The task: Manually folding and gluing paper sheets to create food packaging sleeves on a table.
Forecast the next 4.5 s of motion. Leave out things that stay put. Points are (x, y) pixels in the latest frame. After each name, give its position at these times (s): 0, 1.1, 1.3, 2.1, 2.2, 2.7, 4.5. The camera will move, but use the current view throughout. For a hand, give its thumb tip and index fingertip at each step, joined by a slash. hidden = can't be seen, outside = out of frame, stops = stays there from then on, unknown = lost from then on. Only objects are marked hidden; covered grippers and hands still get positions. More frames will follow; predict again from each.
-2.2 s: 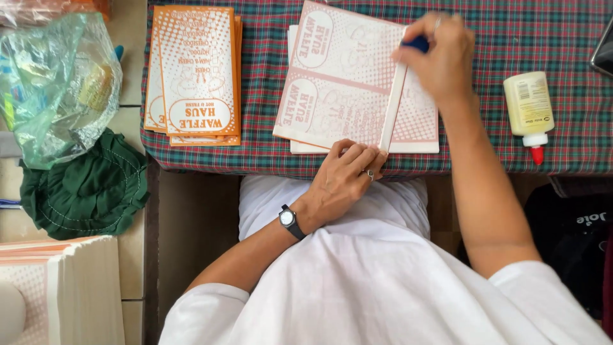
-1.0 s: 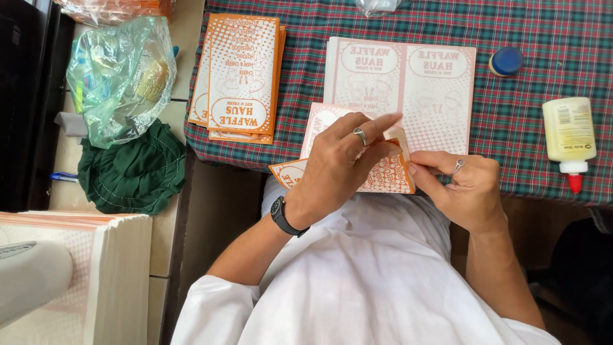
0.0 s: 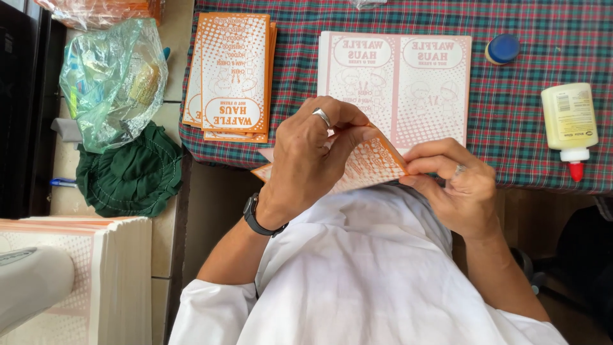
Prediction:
orange and white Waffle Haus paper sleeve: (350, 163) (351, 178) (406, 132) (392, 90) (392, 91) (392, 86) (388, 86)
left hand: (373, 129)/(356, 132) (371, 140)/(358, 139) (407, 118)/(395, 116) (352, 146)/(361, 143) (361, 144)/(359, 144) (369, 133)/(358, 139) (356, 134)/(386, 117)
right hand: (402, 173)/(410, 171) (410, 178)/(426, 159) (455, 135)/(464, 132) (411, 144)/(407, 145) (412, 143)/(407, 145) (446, 110)/(442, 112) unknown

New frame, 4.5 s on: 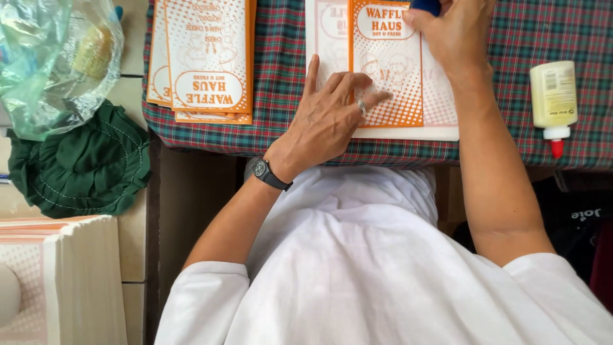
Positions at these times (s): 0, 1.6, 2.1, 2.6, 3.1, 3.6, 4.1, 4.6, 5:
orange and white Waffle Haus paper sleeve: (387, 59) (389, 63) (388, 76) (316, 61) (198, 53) stops
small round blue-lidded jar: hidden hidden (487, 118) (509, 103) stops
left hand: (351, 113)/(385, 94) (360, 114)/(366, 105) (358, 171)/(368, 116) (254, 81)/(276, 49) (326, 61)/(334, 50) (420, 185)/(411, 196) (411, 166)/(405, 161) (395, 125)/(385, 78) (374, 75)/(371, 25)

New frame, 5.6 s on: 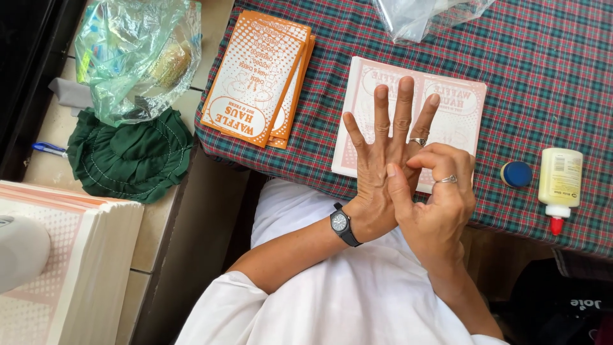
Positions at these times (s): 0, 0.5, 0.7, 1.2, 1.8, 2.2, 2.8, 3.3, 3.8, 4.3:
left hand: (431, 135)/(434, 95) (428, 138)/(431, 96) (429, 146)/(424, 97) (432, 140)/(418, 91) (415, 136)/(413, 89) (419, 138)/(406, 91) (416, 143)/(404, 94) (423, 143)/(409, 91) (411, 154)/(420, 97) (418, 190)/(433, 119)
right hand: (395, 161)/(412, 160) (388, 160)/(411, 159) (388, 162)/(412, 167) (388, 159)/(417, 158) (386, 159)/(413, 156) (378, 163)/(411, 147) (386, 165)/(405, 168) (389, 170)/(410, 166) (412, 177)/(422, 180) (441, 194)/(472, 164)

